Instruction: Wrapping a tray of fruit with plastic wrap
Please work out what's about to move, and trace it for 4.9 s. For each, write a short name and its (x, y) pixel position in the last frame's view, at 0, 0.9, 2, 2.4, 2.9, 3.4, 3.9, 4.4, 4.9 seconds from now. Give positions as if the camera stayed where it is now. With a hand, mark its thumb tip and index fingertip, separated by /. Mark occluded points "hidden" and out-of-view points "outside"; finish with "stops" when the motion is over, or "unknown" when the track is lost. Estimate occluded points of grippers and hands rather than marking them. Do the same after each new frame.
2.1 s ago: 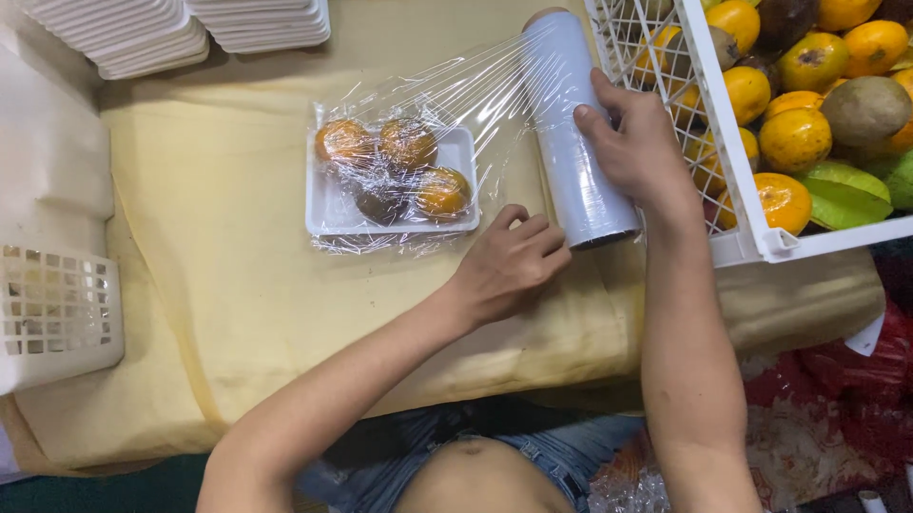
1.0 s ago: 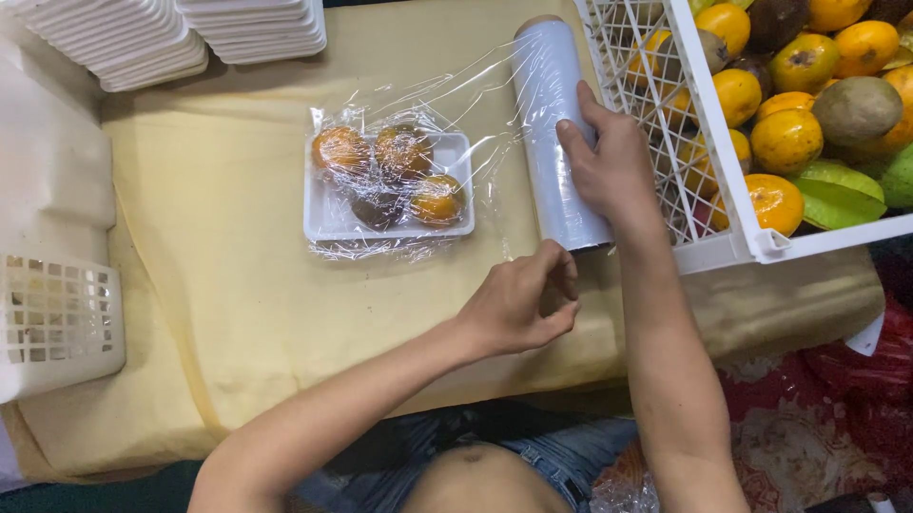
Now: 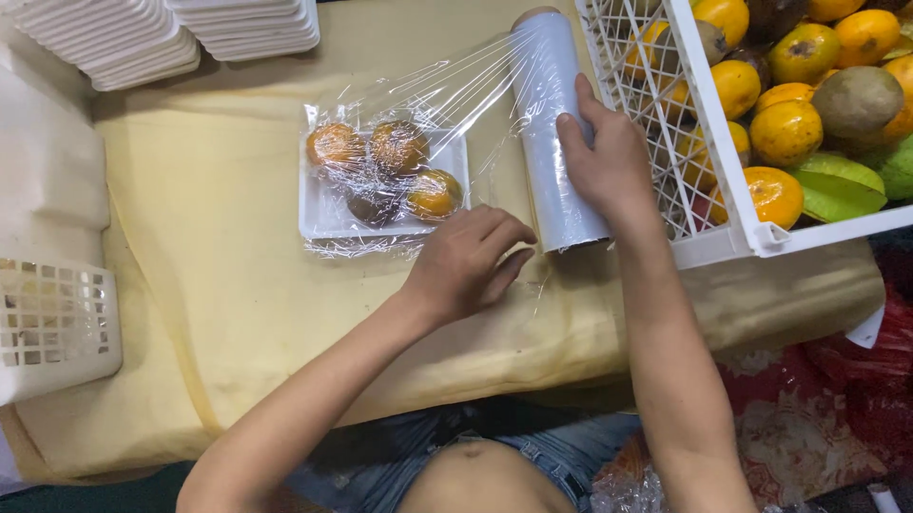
white foam tray of fruit covered in plastic wrap: (384, 181) (384, 181) (384, 181) (384, 181) (384, 181) (384, 181) (378, 169) (379, 163) (378, 160)
left hand: (530, 244)/(525, 243) (492, 76)/(495, 99) (482, 78)/(499, 98) (477, 90)/(499, 102) (539, 115)/(543, 88) (514, 53)/(504, 86) (460, 39)/(479, 42) (535, 48)/(532, 65) (474, 7)/(478, 6)
right hand: (565, 117)/(580, 76) (558, 121)/(558, 75) (558, 127)/(535, 116) (580, 140)/(549, 149) (568, 120)/(572, 77) (563, 127)/(570, 86) stops

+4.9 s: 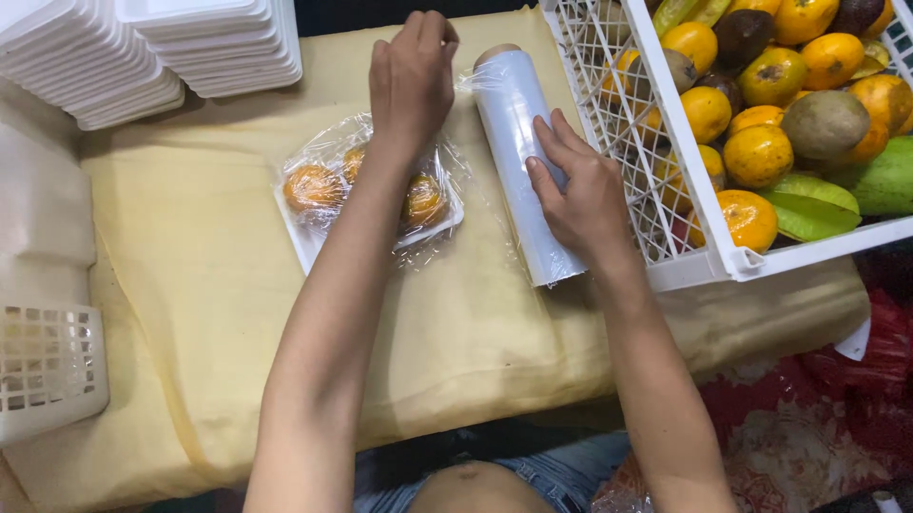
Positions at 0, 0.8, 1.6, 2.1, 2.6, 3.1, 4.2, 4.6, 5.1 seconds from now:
white foam tray of fruit covered in plastic wrap: (354, 195) (354, 193) (364, 194) (376, 198) (355, 214) stops
roll of plastic wrap: (531, 167) (524, 165) (532, 168) (543, 163) (547, 161) (532, 149) (552, 145) (556, 145) (531, 139)
left hand: (443, 45)/(447, 44) (437, 57)/(456, 54) (389, 12)/(385, 21) (431, 37)/(402, 20) (496, 216)/(501, 208) (495, 288)/(506, 264) (477, 301)/(476, 296) (457, 321)/(442, 305) (518, 257)/(494, 258)
right hand: (533, 162)/(536, 121) (526, 163)/(527, 121) (539, 162)/(540, 124) (556, 154)/(556, 118) (540, 174)/(564, 110) (530, 153)/(547, 99) (508, 180)/(570, 94) (543, 148)/(567, 90) (525, 138)/(546, 80)

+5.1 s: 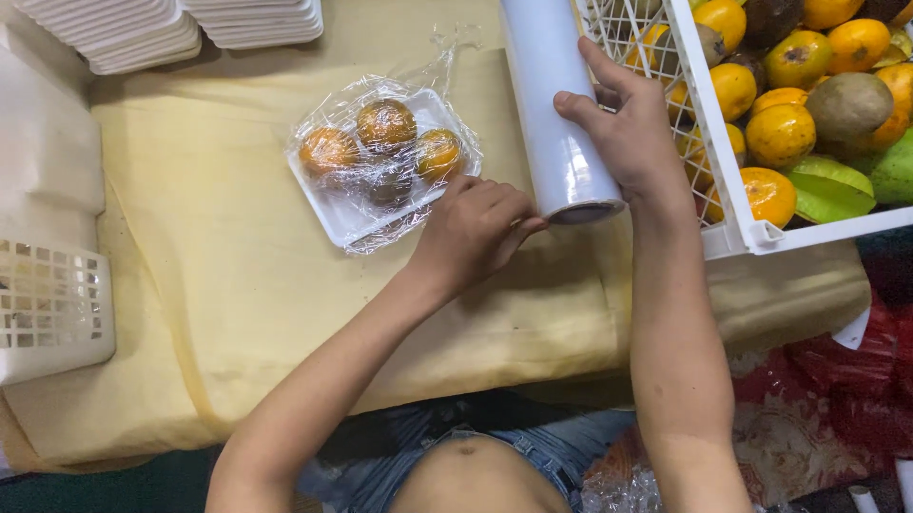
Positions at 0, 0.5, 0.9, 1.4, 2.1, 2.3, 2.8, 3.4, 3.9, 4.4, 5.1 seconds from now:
white foam tray of fruit covered in plastic wrap: (382, 167) (382, 167) (382, 167) (382, 167) (387, 166) (387, 166) (390, 164) (366, 158) (362, 164) (365, 173) (349, 177)
roll of plastic wrap: (561, 104) (576, 98) (576, 109) (594, 106) (596, 104) stops
left hand: (544, 218)/(520, 218) (513, 272)/(494, 270) (568, 234)/(564, 234) (657, 123)/(656, 118) (440, 84)/(428, 92) (436, 60)/(424, 68) (439, 48)/(426, 55) (384, 14)/(369, 32) (357, 25)/(344, 42) (324, 79)/(365, 54) (334, 81)/(340, 101)
right hand: (558, 100)/(581, 43) (570, 95)/(595, 36) (565, 135)/(579, 60) (563, 181)/(562, 189) (603, 112)/(633, 76) (561, 209)/(568, 197) (475, 134)/(474, 137) (482, 103)/(489, 124) (453, 112)/(472, 108) (444, 139)/(462, 115) (449, 110)/(428, 104)

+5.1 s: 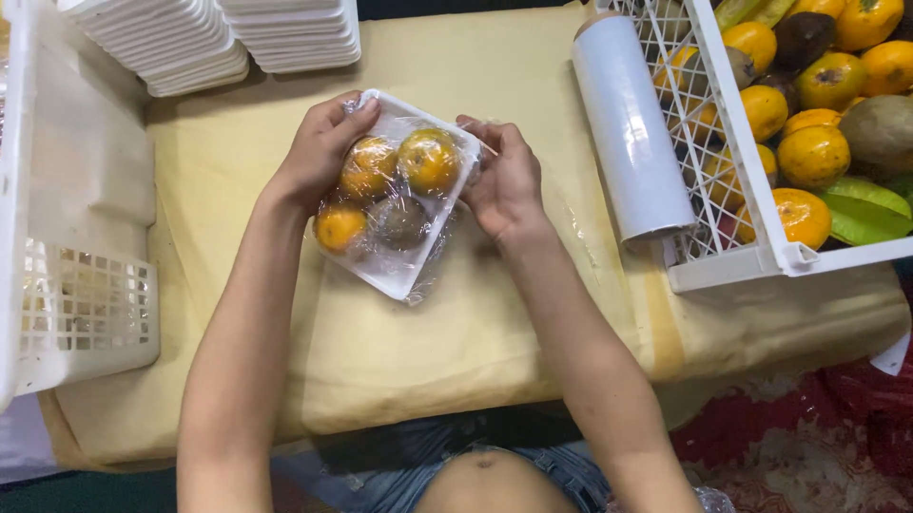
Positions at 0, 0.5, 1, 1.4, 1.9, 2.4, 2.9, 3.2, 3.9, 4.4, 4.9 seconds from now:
white foam tray of fruit covered in plastic wrap: (392, 194) (384, 155) (411, 138) (400, 118) (430, 96) (426, 121) (458, 183) (455, 182) (458, 194) (470, 160) (458, 128)
left hand: (378, 105)/(382, 122) (340, 51)/(358, 76) (359, 47)/(372, 76) (327, 29)/(345, 44) (324, 137)/(293, 124) (326, 112)/(335, 97) (396, 135)/(396, 141) (394, 116)/(380, 156) (401, 135)/(422, 137) (412, 47)/(391, 17) (402, 160)/(384, 133)
right hand: (483, 131)/(463, 125) (461, 108)/(479, 38) (483, 136)/(456, 115) (437, 159)/(442, 136) (464, 138)/(464, 129) (578, 114)/(596, 99) (499, 120)/(508, 126) (500, 119)/(508, 101) (485, 136)/(479, 146) (448, 136)/(475, 74) (525, 111)/(537, 92)

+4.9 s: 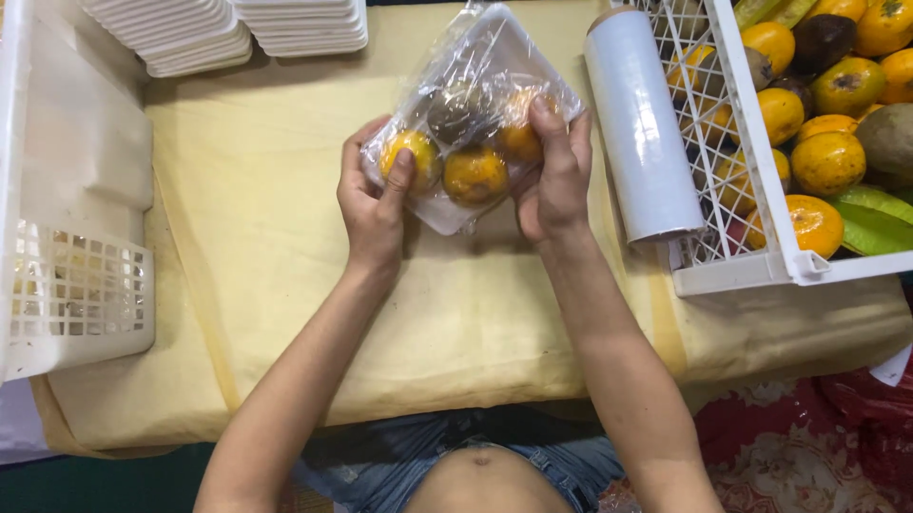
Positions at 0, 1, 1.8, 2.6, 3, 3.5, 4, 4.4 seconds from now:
white foam tray of fruit covered in plastic wrap: (468, 123) (461, 185) (469, 192) (453, 185) (394, 173) (315, 128) (191, 92) outside
left hand: (408, 154)/(389, 125) (432, 179)/(418, 138) (455, 147)/(442, 155) (434, 223)/(390, 157) (343, 184)/(325, 138) (326, 221)/(247, 164) (241, 231)/(176, 199) outside
right hand: (537, 108)/(550, 88) (518, 121)/(521, 139) (496, 133)/(501, 119) (530, 135)/(516, 100) (463, 140)/(452, 118) (411, 141)/(418, 89) (308, 157)/(319, 88) (26, 125)/outside

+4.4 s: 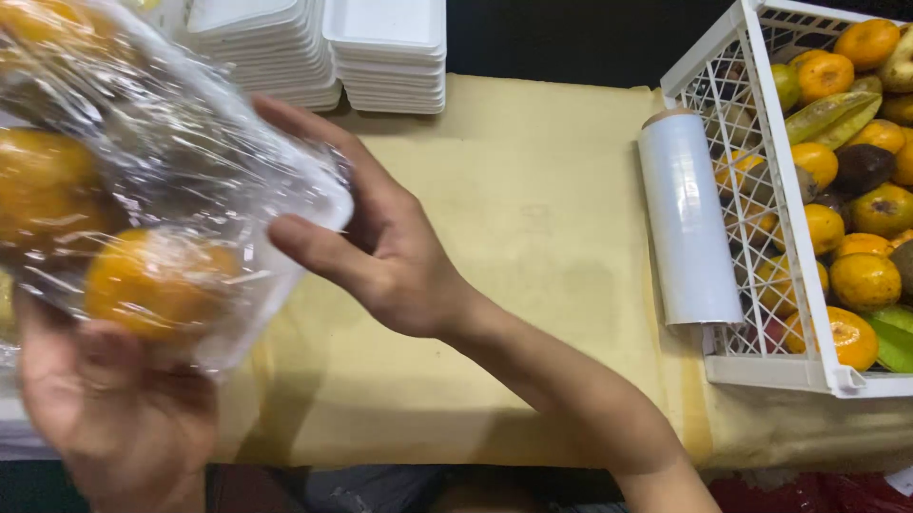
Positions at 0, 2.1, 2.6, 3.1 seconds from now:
right hand: (277, 229)/(268, 107) (417, 46)/(399, 24) (441, 38)/(458, 14) (445, 38)/(449, 12)

